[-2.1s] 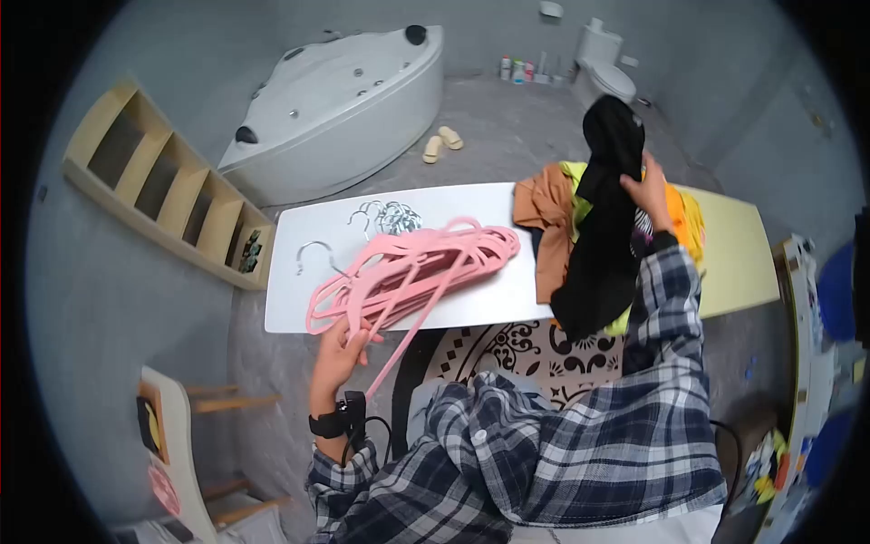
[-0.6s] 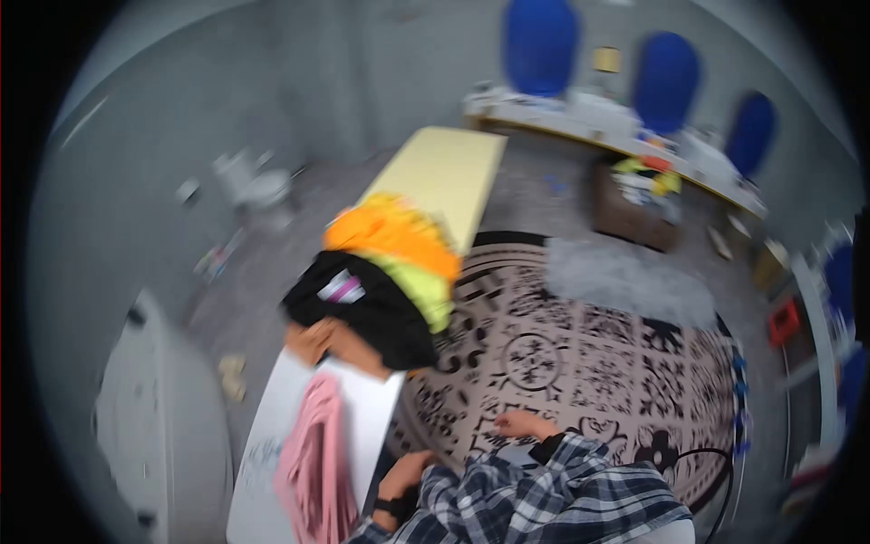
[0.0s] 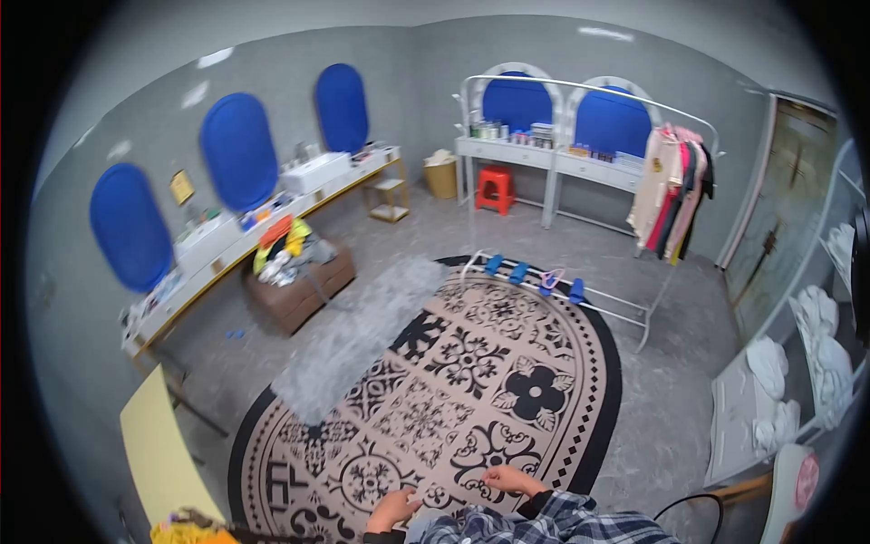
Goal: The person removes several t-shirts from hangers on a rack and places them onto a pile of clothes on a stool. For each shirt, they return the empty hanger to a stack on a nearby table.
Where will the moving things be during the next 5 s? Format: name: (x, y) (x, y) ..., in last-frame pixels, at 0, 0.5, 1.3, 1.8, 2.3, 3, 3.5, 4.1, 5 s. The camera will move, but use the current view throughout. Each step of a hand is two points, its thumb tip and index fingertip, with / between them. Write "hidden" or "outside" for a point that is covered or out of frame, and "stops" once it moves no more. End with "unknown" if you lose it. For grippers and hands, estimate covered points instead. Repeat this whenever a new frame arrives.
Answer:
cream t-shirt with gold print: (654, 184) (654, 184) (654, 184) (654, 184) (661, 176) (661, 231) (639, 340) (607, 406) (590, 507)
pink plastic hanger: hidden (663, 129) (663, 129) (663, 129) (661, 125) (659, 170) (680, 261) (661, 345) (665, 460)
left hand: (421, 503)/(412, 494) (445, 390)/(440, 385) (552, 276)/(550, 276) (596, 247)/(597, 247) (630, 204)/(634, 197) (634, 192)/(637, 186) (662, 258)/(661, 263) (664, 332)/(664, 339) (666, 442)/(661, 456)
right hand: (486, 483)/(483, 481) (512, 382)/(512, 383) (607, 271)/(607, 274) (665, 207)/(667, 206) (671, 143)/(676, 143) (679, 189)/(680, 195) (674, 300)/(679, 311) (617, 395)/(619, 408) (634, 483)/(636, 492)

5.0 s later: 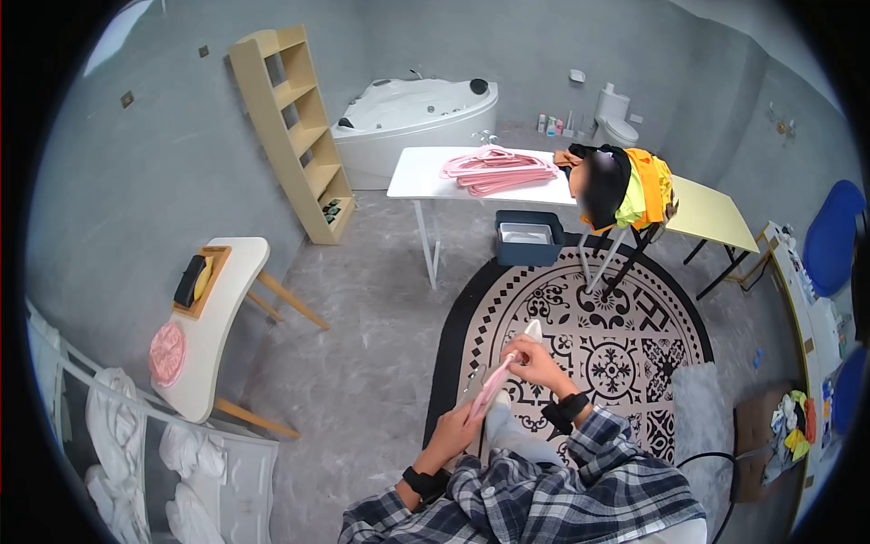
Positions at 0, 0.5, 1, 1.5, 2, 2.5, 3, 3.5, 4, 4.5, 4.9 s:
cream t-shirt with gold print: (492, 381) (518, 308) (538, 271) (537, 234) (526, 213) (528, 211) (517, 233) (576, 179) (599, 174) (599, 163) (599, 163)
pink plastic hanger: (495, 381) (526, 278) (544, 231) (534, 194) (526, 182) (525, 184) (515, 101) (491, 93) (503, 115) (510, 124) (504, 140)
left hand: (483, 415)/(483, 401) (512, 310)/(513, 303) (534, 252)/(536, 246) (517, 198)/(524, 194) (504, 185)/(505, 186) (514, 179)/(515, 184) (492, 118)/(501, 123) (463, 105)/(468, 110) (487, 128)/(489, 129) (486, 132)/(481, 134) (472, 147)/(471, 147)
right hand: (511, 366)/(506, 356) (537, 274)/(530, 264) (560, 230)/(557, 219) (569, 192)/(566, 192) (560, 180)/(559, 181) (554, 182)/(553, 181) (544, 199)/(538, 201) (603, 130)/(601, 126) (615, 147)/(619, 139) (537, 135)/(537, 139) (536, 153)/(538, 152)

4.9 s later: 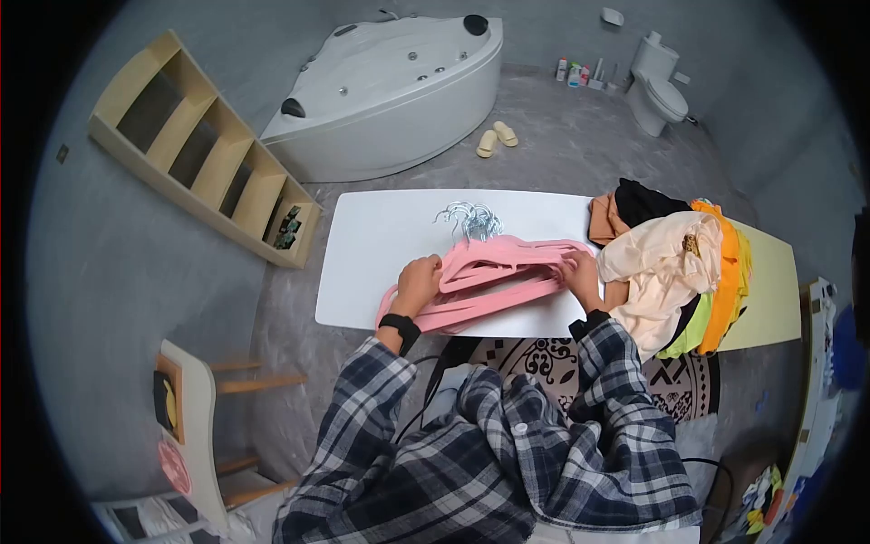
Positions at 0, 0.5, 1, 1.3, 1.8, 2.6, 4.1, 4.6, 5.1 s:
left hand: (438, 271)/(437, 267) (562, 342)/(568, 332) (588, 487)/(595, 482) (592, 540)/(597, 536) outside outside unknown
right hand: (561, 262)/(565, 257) (570, 409)/(571, 403) (545, 516)/(545, 515) outside outside unknown

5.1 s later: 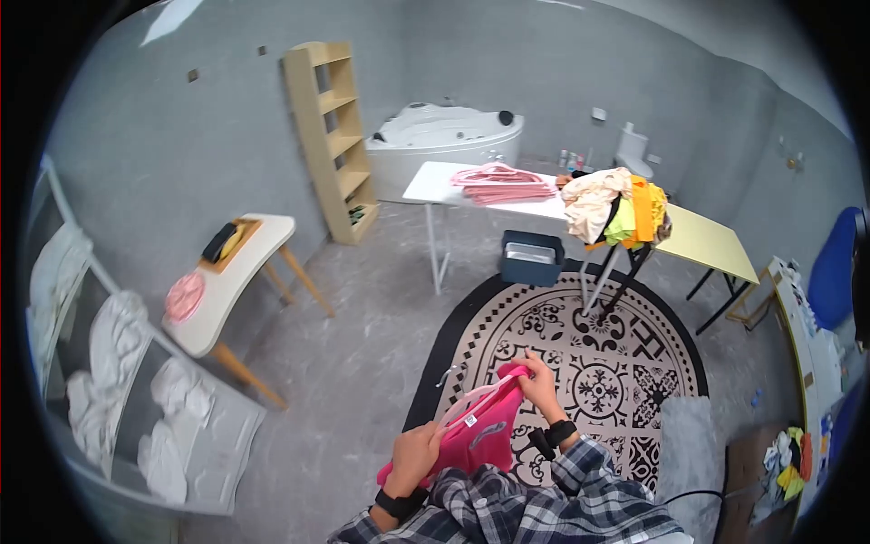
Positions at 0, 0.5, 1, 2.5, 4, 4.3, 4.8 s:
hot pink t-shirt: (476, 435) (516, 361) (512, 298) (654, 404) (783, 445) (807, 438) (776, 469)
pink plastic hanger: (476, 398) (521, 318) (558, 188) (710, 305) (798, 383) (811, 388) (811, 396)
left hand: (444, 431)/(436, 435) (488, 314)/(480, 319) (527, 205)/(526, 210) (697, 289)/(692, 289) (796, 373)/(794, 375) (810, 380)/(807, 381) (808, 389)/(805, 390)
right hand: (522, 375)/(516, 360) (581, 313)/(579, 312) (556, 256)/(550, 251) (697, 351)/(702, 358) (817, 418)/(818, 419) (836, 415)/(836, 415) (810, 458)/(806, 463)

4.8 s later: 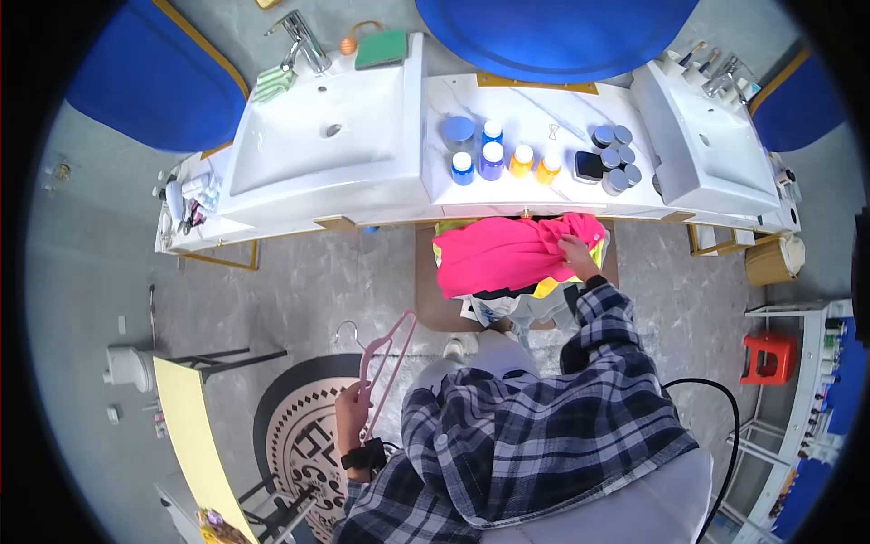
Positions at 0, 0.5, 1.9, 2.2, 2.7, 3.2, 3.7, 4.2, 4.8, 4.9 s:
pink plastic hanger: (383, 367) (383, 400) outside outside outside outside outside outside hidden hidden
left hand: (366, 389)/(367, 383) (375, 427)/(374, 421) outside outside outside outside outside outside outside outside
right hand: (556, 240)/(558, 237) (556, 245)/(557, 236) outside outside outside outside outside outside outside outside

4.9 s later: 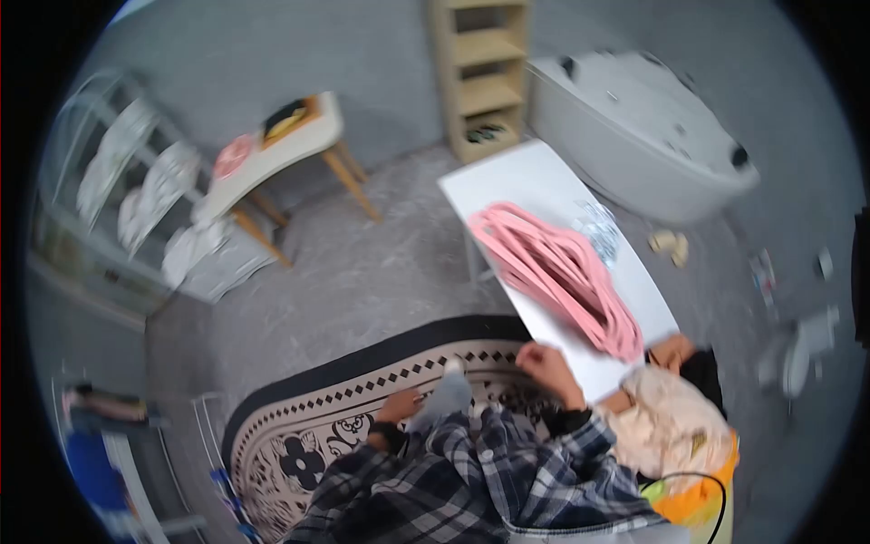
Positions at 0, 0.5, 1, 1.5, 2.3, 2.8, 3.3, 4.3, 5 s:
gray-blue t-shirt: (103, 422) (103, 422) (103, 422) (103, 422) (103, 422) (100, 419) (111, 439) (206, 520) outside
pink plastic hanger: hidden hidden (67, 415) (67, 415) (67, 415) hidden (85, 453) (166, 534) outside
left hand: (423, 405)/(419, 398) (377, 485)/(376, 484) (317, 520)/(320, 520) (238, 499)/(242, 501) (150, 472)/(150, 471) (134, 457)/(135, 457) (113, 456)/(113, 457) (159, 517)/(162, 522) outside
right hand: (520, 362)/(523, 360) (387, 424)/(387, 417) (283, 483)/(285, 478) (208, 454)/(209, 452) (77, 419)/(74, 412) (71, 419)/(72, 416) (83, 440)/(84, 440) (169, 537)/(170, 532) outside

